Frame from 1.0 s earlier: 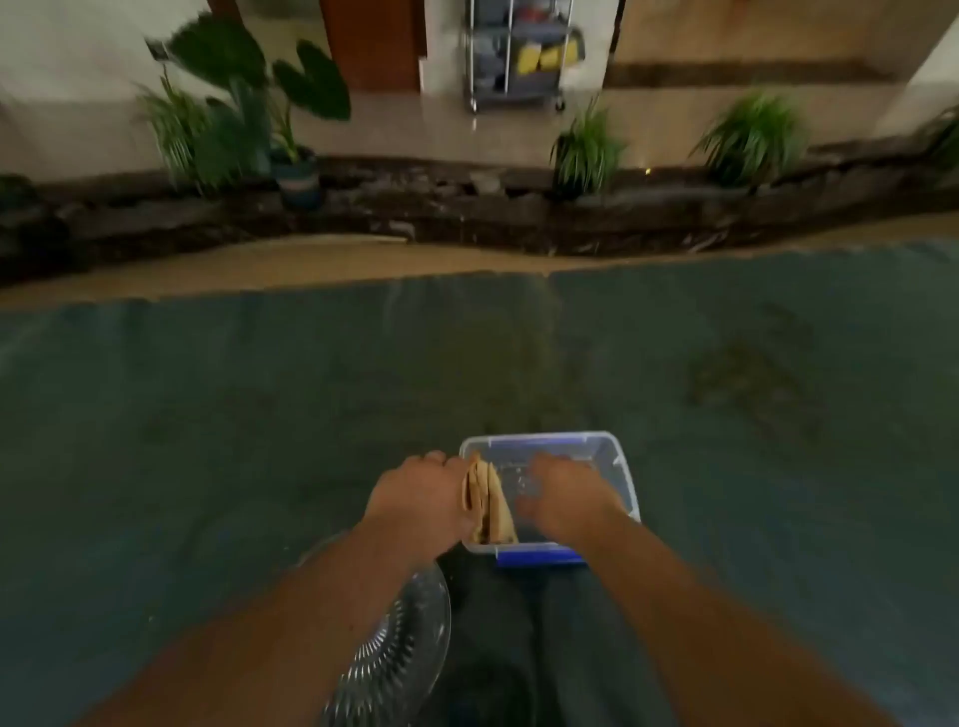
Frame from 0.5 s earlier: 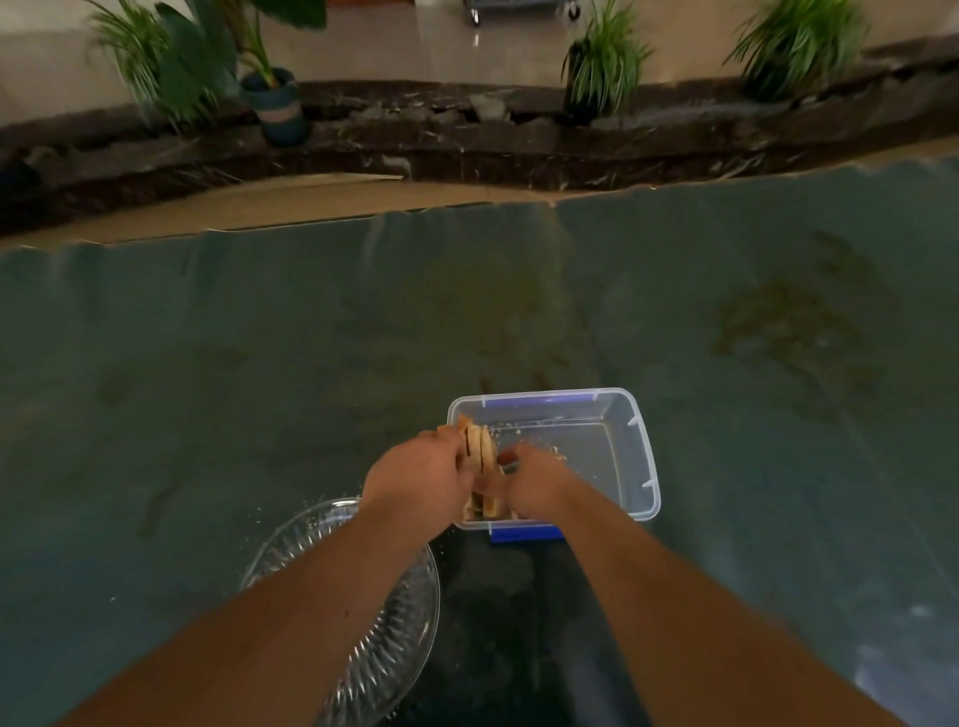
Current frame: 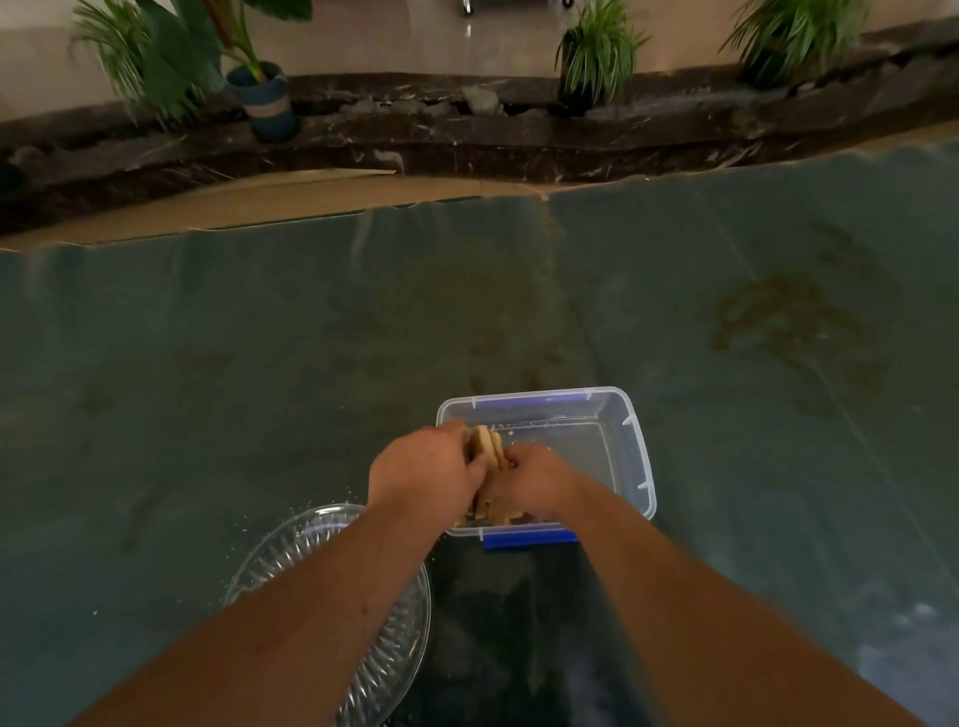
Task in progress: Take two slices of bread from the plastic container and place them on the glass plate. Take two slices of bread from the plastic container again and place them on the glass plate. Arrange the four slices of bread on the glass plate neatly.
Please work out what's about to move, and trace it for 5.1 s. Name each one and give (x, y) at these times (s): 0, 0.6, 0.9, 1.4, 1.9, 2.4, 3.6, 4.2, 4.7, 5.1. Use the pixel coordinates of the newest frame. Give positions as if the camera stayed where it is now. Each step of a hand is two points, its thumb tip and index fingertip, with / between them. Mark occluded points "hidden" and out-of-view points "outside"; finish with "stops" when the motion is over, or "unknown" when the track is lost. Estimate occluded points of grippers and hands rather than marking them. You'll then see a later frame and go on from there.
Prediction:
slice of bread: (484, 454) (405, 397) (267, 497) (235, 620) (244, 589) (206, 602) stops
slice of bread: (498, 454) (430, 398) (343, 510) (365, 571) (362, 552) (333, 565) stops
slice of bread: hidden hidden (421, 468) (421, 468) (421, 468) (431, 470) (307, 486) (262, 653) (287, 654) (269, 709)
slice of bread: hidden hidden (439, 465) (439, 465) (439, 465) (442, 465) (408, 488) (369, 611) (363, 628) (369, 671)
left hand: (486, 446)/(460, 451) (436, 386)/(415, 395) (287, 478)/(300, 483) (232, 607)/(216, 563) (266, 630)/(293, 588) (363, 490)/(350, 494) (288, 491)/(288, 482) (229, 629)/(195, 618) (288, 631)/(282, 582) (282, 659)/(295, 628)
right hand: (476, 485)/(488, 481) (414, 425)/(415, 427) (343, 496)/(339, 492) (391, 564)/(391, 551) (376, 611)/(342, 562) (424, 448)/(441, 432) (414, 468)/(418, 491) (386, 589)/(409, 580) (348, 592)/(356, 550) (349, 616)/(330, 609)

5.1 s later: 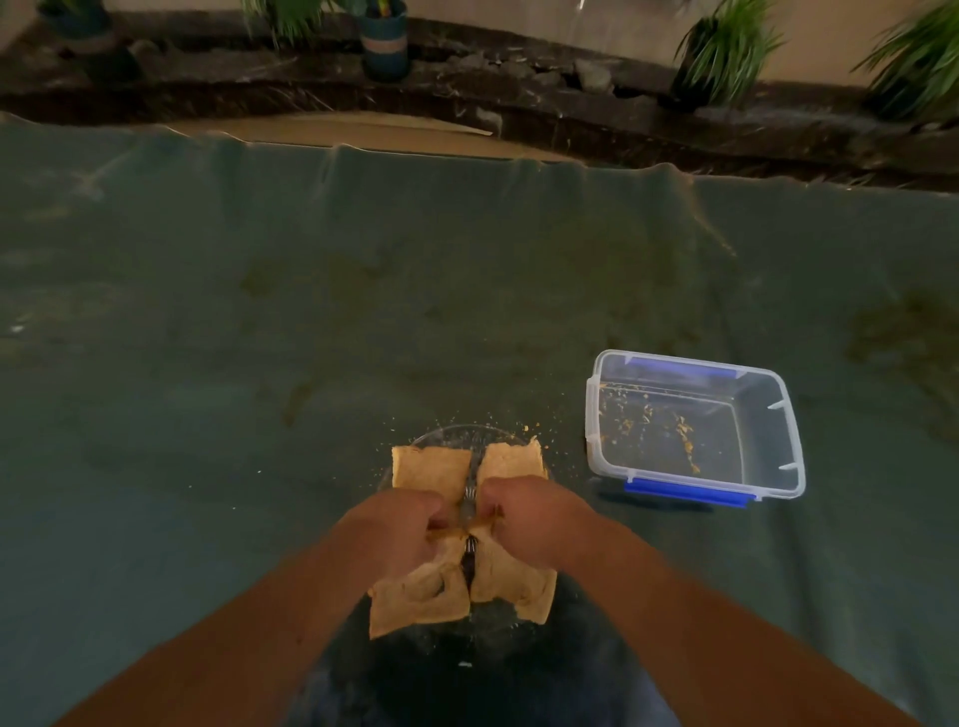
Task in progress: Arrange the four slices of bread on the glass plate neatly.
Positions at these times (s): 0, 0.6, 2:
slice of bread: (421, 586) (429, 596) (437, 573)
slice of bread: (512, 574) (500, 582) (496, 563)
left hand: (437, 546)/(446, 524) (465, 529)/(458, 473) (450, 535)/(442, 503)
right hand: (503, 522)/(482, 513) (497, 521)/(493, 473) (515, 532)/(510, 512)

